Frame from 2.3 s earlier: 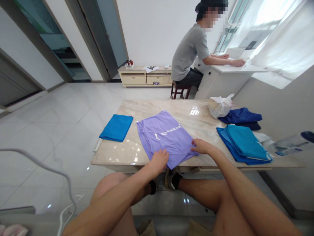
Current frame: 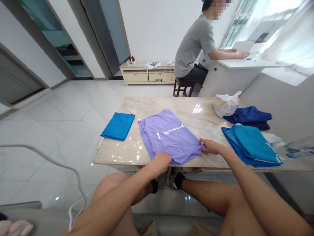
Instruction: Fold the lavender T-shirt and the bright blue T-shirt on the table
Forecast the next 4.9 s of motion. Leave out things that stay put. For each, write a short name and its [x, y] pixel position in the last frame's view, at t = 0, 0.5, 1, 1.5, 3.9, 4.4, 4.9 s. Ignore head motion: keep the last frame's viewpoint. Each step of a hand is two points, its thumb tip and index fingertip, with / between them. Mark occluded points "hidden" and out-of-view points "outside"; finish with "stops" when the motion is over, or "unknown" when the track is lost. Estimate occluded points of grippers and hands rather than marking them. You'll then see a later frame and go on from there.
lavender T-shirt: [169, 136] [169, 136] [169, 135] [167, 130] [166, 142] [166, 127] [168, 135]
left hand: [167, 162]/[169, 160] [167, 162]/[169, 160] [168, 162]/[169, 161] [169, 146]/[170, 143] unknown
right hand: [203, 150]/[199, 146] [203, 149]/[199, 146] [202, 148]/[199, 146] [200, 128]/[202, 128] [175, 138]/[177, 140] [184, 117]/[183, 117] [181, 121]/[184, 123]

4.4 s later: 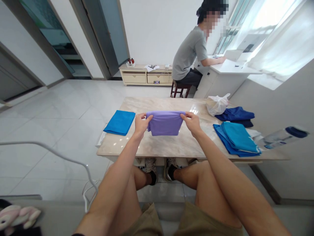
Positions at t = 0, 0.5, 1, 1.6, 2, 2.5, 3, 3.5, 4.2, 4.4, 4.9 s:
lavender T-shirt: [165, 123] [166, 130] [166, 137] [178, 136] [280, 161] [281, 127] [241, 137] stops
left hand: [152, 115]/[150, 115] [151, 118]/[150, 119] [157, 144]/[159, 141] [167, 129]/[166, 127] [178, 133]/[176, 132] [176, 135]/[171, 135] [172, 135]/[169, 134] [156, 137]/[156, 136] [124, 134]/[125, 131] [124, 132]/[125, 134] [124, 117]/[123, 117]
right hand: [180, 113]/[180, 114] [177, 117]/[180, 119] [174, 134]/[179, 136] [184, 128]/[185, 131] [295, 149]/[294, 150] [310, 120]/[308, 121] [253, 164]/[254, 165] [198, 138]/[197, 139] [158, 134]/[160, 135] [160, 134]/[162, 135] [166, 132]/[166, 131]

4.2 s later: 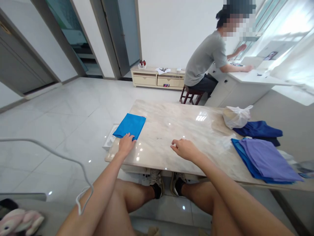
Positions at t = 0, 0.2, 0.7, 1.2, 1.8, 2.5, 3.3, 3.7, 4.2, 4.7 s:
bright blue T-shirt with white logos: [130, 126] [129, 125] [133, 125] [190, 145] [174, 153] [181, 133] [183, 144] [171, 135] [181, 143] [172, 146]
left hand: [134, 140]/[134, 137] [134, 138]/[135, 139] [136, 123]/[136, 123] [178, 120]/[172, 125] [144, 127]/[140, 129] [136, 115]/[133, 117] [195, 131]/[190, 131] [151, 113]/[147, 113] [190, 145]/[188, 137] [180, 126]/[179, 131]
right hand: [172, 146]/[173, 146] [175, 146]/[176, 146] [181, 145]/[181, 143] [193, 139]/[191, 136] [200, 154]/[203, 156] [225, 125]/[221, 122] [197, 140]/[194, 135] [203, 141]/[197, 141] [197, 139]/[190, 132] [190, 138]/[192, 133]

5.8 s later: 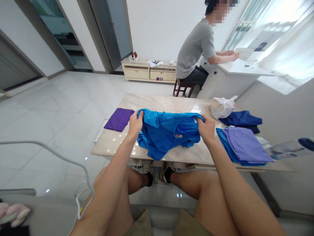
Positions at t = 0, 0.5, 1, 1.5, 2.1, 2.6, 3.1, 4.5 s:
bright blue T-shirt with white logos: [167, 132] [168, 143] [165, 136] [168, 135] [164, 137] [165, 152] [176, 157] [194, 230]
left hand: [143, 110]/[144, 114] [173, 136]/[170, 123] [152, 119]/[153, 118] [160, 126]/[156, 128] [150, 121]/[149, 122] [117, 129]/[116, 126] [104, 124]/[102, 123] outside/[21, 163]
right hand: [196, 116]/[193, 117] [181, 128]/[176, 129] [182, 128]/[182, 128] [198, 124]/[194, 117] [191, 124]/[187, 125] [215, 142]/[218, 143] [264, 127]/[252, 125] outside

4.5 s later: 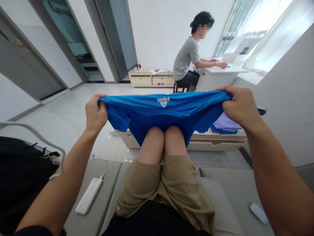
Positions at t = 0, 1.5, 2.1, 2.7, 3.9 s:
left hand: [108, 99]/[110, 98] [156, 112]/[154, 108] [156, 104]/[154, 101] [144, 128]/[144, 127] [156, 125]/[155, 120]
right hand: [220, 103]/[208, 94] [175, 111]/[179, 108] [175, 102]/[177, 99] [184, 130]/[184, 128] [172, 120]/[173, 121]

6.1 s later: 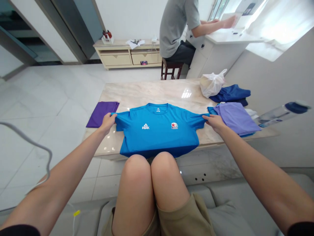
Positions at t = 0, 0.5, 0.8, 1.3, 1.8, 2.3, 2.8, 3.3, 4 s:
bright blue T-shirt with white logos: [160, 129] [160, 131] [160, 131] [160, 131] [160, 131] [160, 133] [159, 120] [158, 114] [157, 114]
left hand: [118, 115]/[116, 117] [123, 119]/[116, 118] [122, 116]/[119, 116] [135, 107]/[135, 105] [145, 119]/[145, 115] [141, 120]/[140, 116] [131, 85]/[131, 82] [131, 117]/[135, 117] [147, 132]/[145, 130]
right hand: [199, 118]/[203, 117] [202, 118]/[206, 121] [204, 113]/[205, 115] [189, 103]/[187, 104] [179, 117]/[178, 115] [179, 119]/[177, 114] [180, 80]/[179, 79] [181, 114]/[178, 113] [161, 125]/[162, 122]

